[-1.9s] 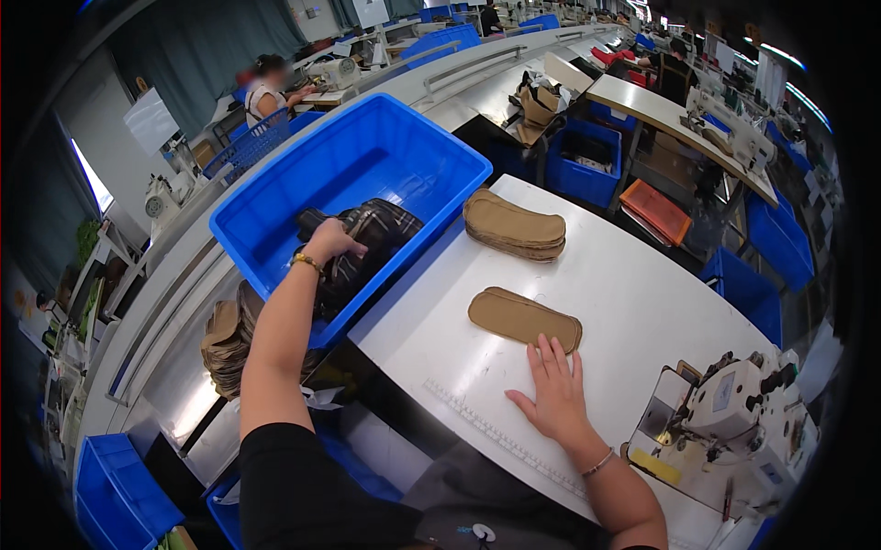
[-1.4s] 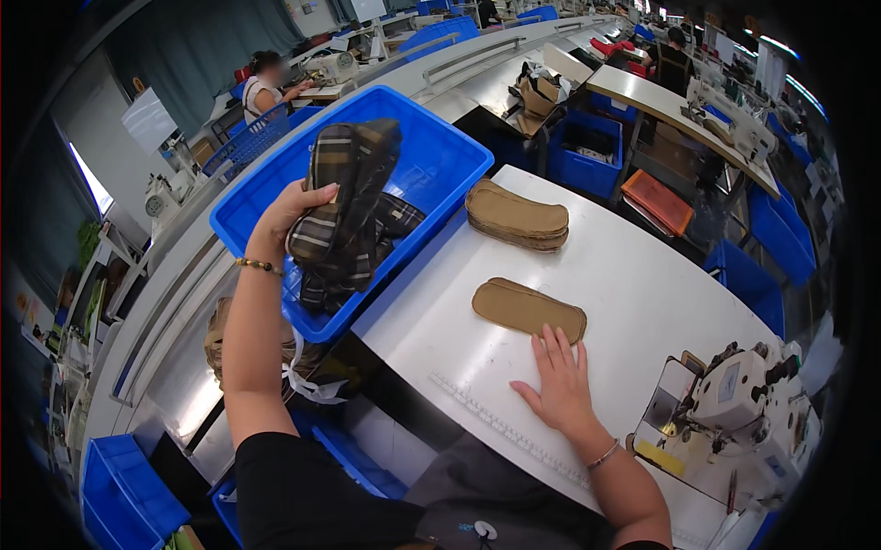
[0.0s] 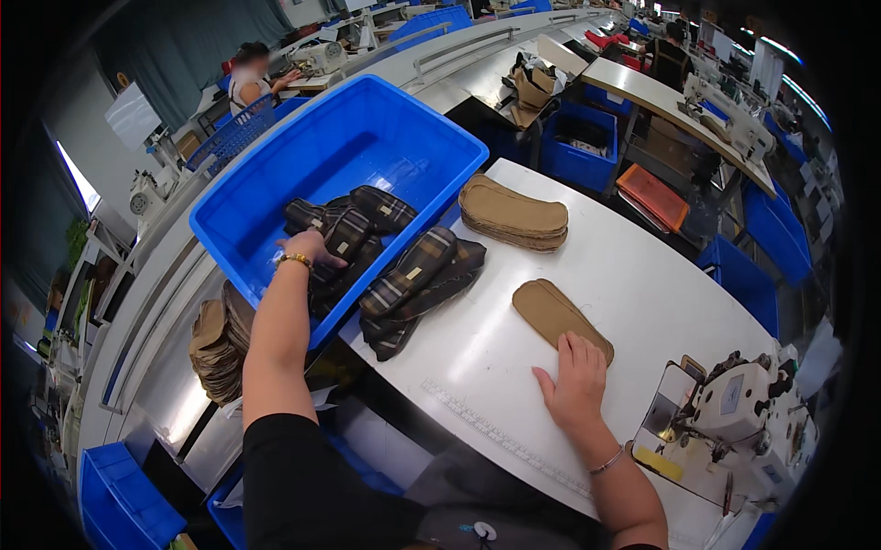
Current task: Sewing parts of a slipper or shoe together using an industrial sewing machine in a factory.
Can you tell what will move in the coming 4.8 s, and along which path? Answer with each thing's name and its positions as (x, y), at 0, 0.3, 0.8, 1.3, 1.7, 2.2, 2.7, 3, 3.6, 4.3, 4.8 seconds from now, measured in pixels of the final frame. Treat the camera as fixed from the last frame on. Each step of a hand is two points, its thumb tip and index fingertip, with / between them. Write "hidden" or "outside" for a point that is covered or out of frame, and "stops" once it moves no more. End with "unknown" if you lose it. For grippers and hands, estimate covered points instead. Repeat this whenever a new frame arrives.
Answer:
thin stack of tan fabric pieces: (560, 320) (567, 323) (516, 194) hidden hidden hidden hidden hidden hidden hidden hidden
thick stack of tan fabric pieces: (512, 214) (512, 214) (512, 214) (580, 241) (594, 256) stops
bunch of plaid fabric pieces: (343, 247) (353, 248) (360, 247) (356, 254) (328, 219) (449, 276) (459, 296) stops
bunch of plaid fabric pieces: (379, 210) (379, 210) (379, 210) (379, 210) (379, 210) (379, 210) (379, 215) (388, 214) (381, 231) (336, 176) (357, 255)
left hand: (344, 268)/(317, 241) (351, 274)/(333, 253) (358, 281)/(343, 258) (356, 283)/(345, 267) (331, 233)/(332, 217) (452, 283)/(445, 262) (373, 211)/(355, 193) (381, 211)/(369, 177) (386, 227)/(366, 222) (339, 172)/(335, 166) (368, 257)/(349, 248)
right hand: (540, 371)/(567, 337) (566, 352)/(570, 335) (529, 213)/(523, 199) (577, 279)/(584, 252) (553, 367)/(568, 333) stops

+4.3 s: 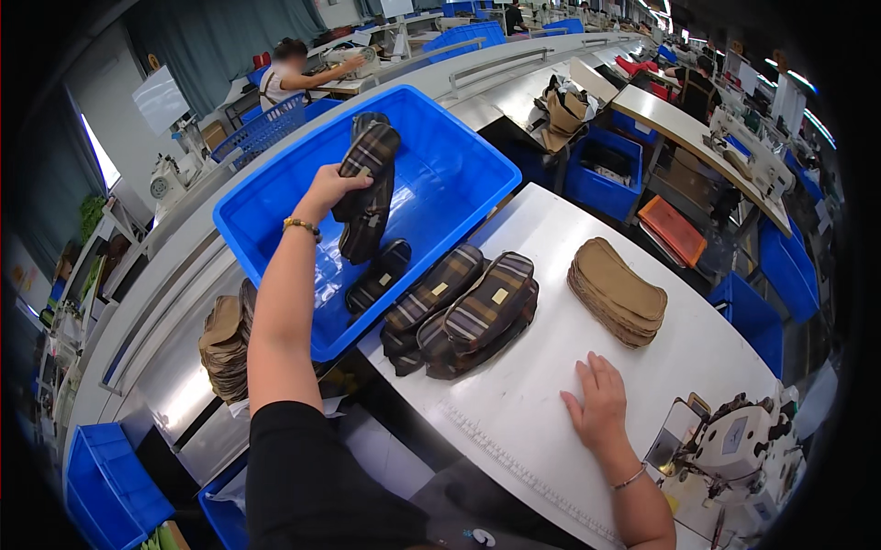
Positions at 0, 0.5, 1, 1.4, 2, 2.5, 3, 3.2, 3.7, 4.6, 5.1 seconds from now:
bunch of plaid fabric pieces: (366, 186) (378, 267) (382, 272) (362, 201) (426, 227) (443, 265) (459, 298) (458, 289) (444, 294) stops
plaid piece with tan lining: hidden hidden hidden (382, 246) (434, 300) (495, 352) (584, 428) (568, 417) (617, 492) (610, 498) (599, 507)
oval tan fabric piece: hidden hidden hidden hidden hidden hidden hidden hidden (615, 279) (629, 373) (626, 441)
left hand: (371, 182)/(367, 176) (390, 270)/(370, 259) (390, 289)/(379, 289) (377, 202)/(378, 198) (446, 238)/(442, 224) (472, 261)/(466, 248) (464, 286)/(458, 257) (472, 291)/(471, 264) (633, 296)/(633, 291) (621, 382)/(620, 373) (612, 453)/(600, 443)

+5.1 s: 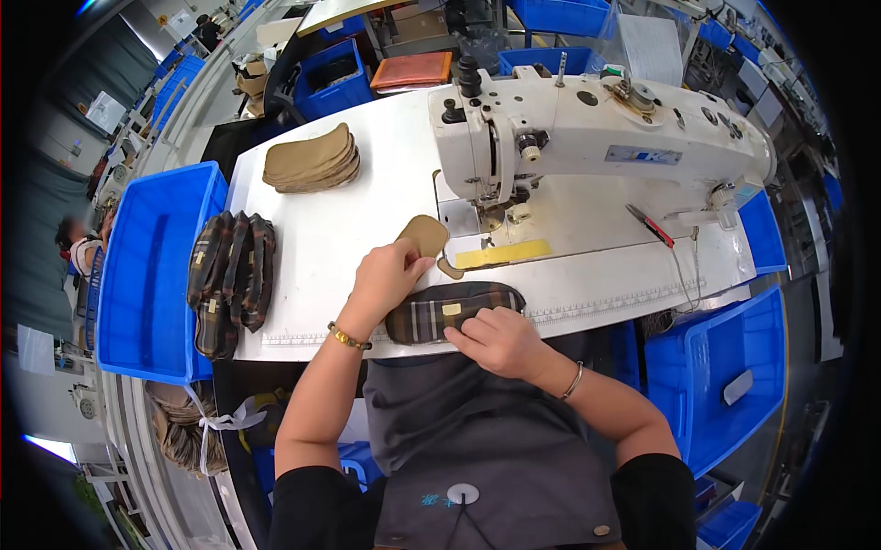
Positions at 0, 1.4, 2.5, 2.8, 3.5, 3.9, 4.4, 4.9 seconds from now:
plaid piece with tan lining: (454, 312) (446, 352) (464, 368) (455, 377) (449, 385) (459, 376) stops
left hand: (431, 262)/(412, 265) (354, 363)/(411, 340) (469, 362)/(476, 349) (464, 361)/(460, 344) (437, 362)/(436, 366) (460, 376)/(452, 369) (465, 397)/(474, 379) (439, 355)/(443, 357)
right hand: (469, 345)/(456, 332) (514, 312)/(490, 307) (480, 327)/(481, 348) (471, 339)/(476, 359) (480, 394)/(475, 387) (479, 395)/(486, 392) (473, 355)/(477, 371) (476, 352)/(479, 370)

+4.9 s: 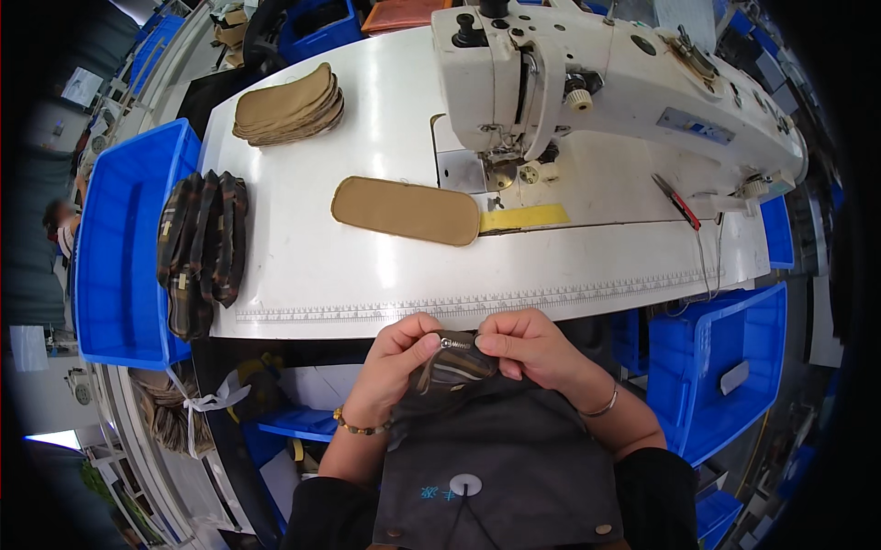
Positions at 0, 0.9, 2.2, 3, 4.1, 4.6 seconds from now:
plaid piece with tan lining: (453, 363) (451, 355) (443, 371) (426, 385) (411, 232) (400, 231)
oval tan fabric piece: (405, 210) (405, 210) (405, 210) (405, 210) (376, 210) (373, 210)
left hand: (436, 336)/(441, 337) (468, 368)/(457, 347) (432, 347)/(442, 348) (392, 350)/(398, 349) (471, 192)/(453, 200) (466, 206)/(463, 203)
right hand: (481, 336)/(482, 356) (468, 360)/(471, 364) (458, 361)/(459, 364) (432, 381)/(443, 374) (502, 259)/(487, 232) (506, 255)/(489, 231)

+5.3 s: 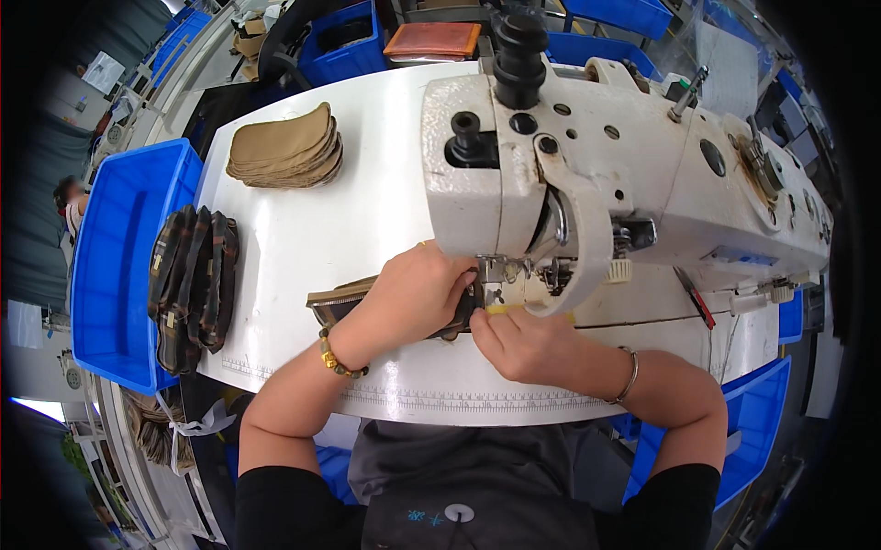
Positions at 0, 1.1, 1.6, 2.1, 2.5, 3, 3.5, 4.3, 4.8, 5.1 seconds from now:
plaid piece with tan lining: (392, 308) (395, 311) (398, 310) (407, 277) stops
left hand: (464, 278)/(465, 274) (467, 280)/(463, 275) (463, 275)/(465, 262) (464, 240)/(481, 211) (463, 238)/(478, 214) (466, 292)/(480, 265) (468, 282)/(464, 268) (465, 276)/(469, 264) (469, 281)/(475, 255) (470, 285)/(478, 261)
right hand: (497, 329)/(484, 314) (505, 339)/(488, 313) (506, 336)/(492, 305) (510, 303)/(494, 279) (507, 289)/(502, 276) (503, 291)/(499, 282) (504, 292)/(504, 277) (510, 317)/(495, 288) (502, 298)/(506, 296) (511, 286)/(510, 287)

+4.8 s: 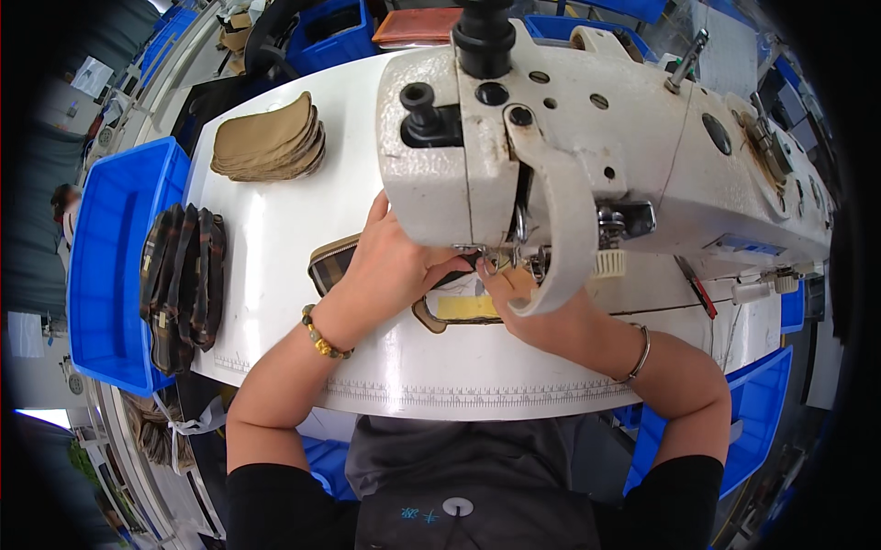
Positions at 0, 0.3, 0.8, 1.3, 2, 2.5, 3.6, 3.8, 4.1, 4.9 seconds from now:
plaid piece with tan lining: (391, 268) (394, 267) (393, 268) (395, 275) (403, 296) (407, 328) (435, 337) (420, 336) (419, 338) (441, 337)
left hand: (459, 270)/(464, 244) (460, 274)/(467, 250) (461, 273)/(464, 250) (461, 258)/(462, 236) (459, 245)/(465, 223) (449, 258)/(445, 226) (462, 246)/(458, 213) (451, 246)/(448, 218) (452, 240)/(439, 236) (437, 286)/(463, 267)
right hand: (494, 287)/(497, 285) (503, 275)/(502, 275) (507, 301)/(494, 280) (509, 302)/(484, 276) (503, 306)/(483, 278) (489, 316)/(466, 296) (488, 307)/(474, 285) (475, 357)/(469, 342) (478, 351)/(484, 339) (488, 350)/(498, 340)

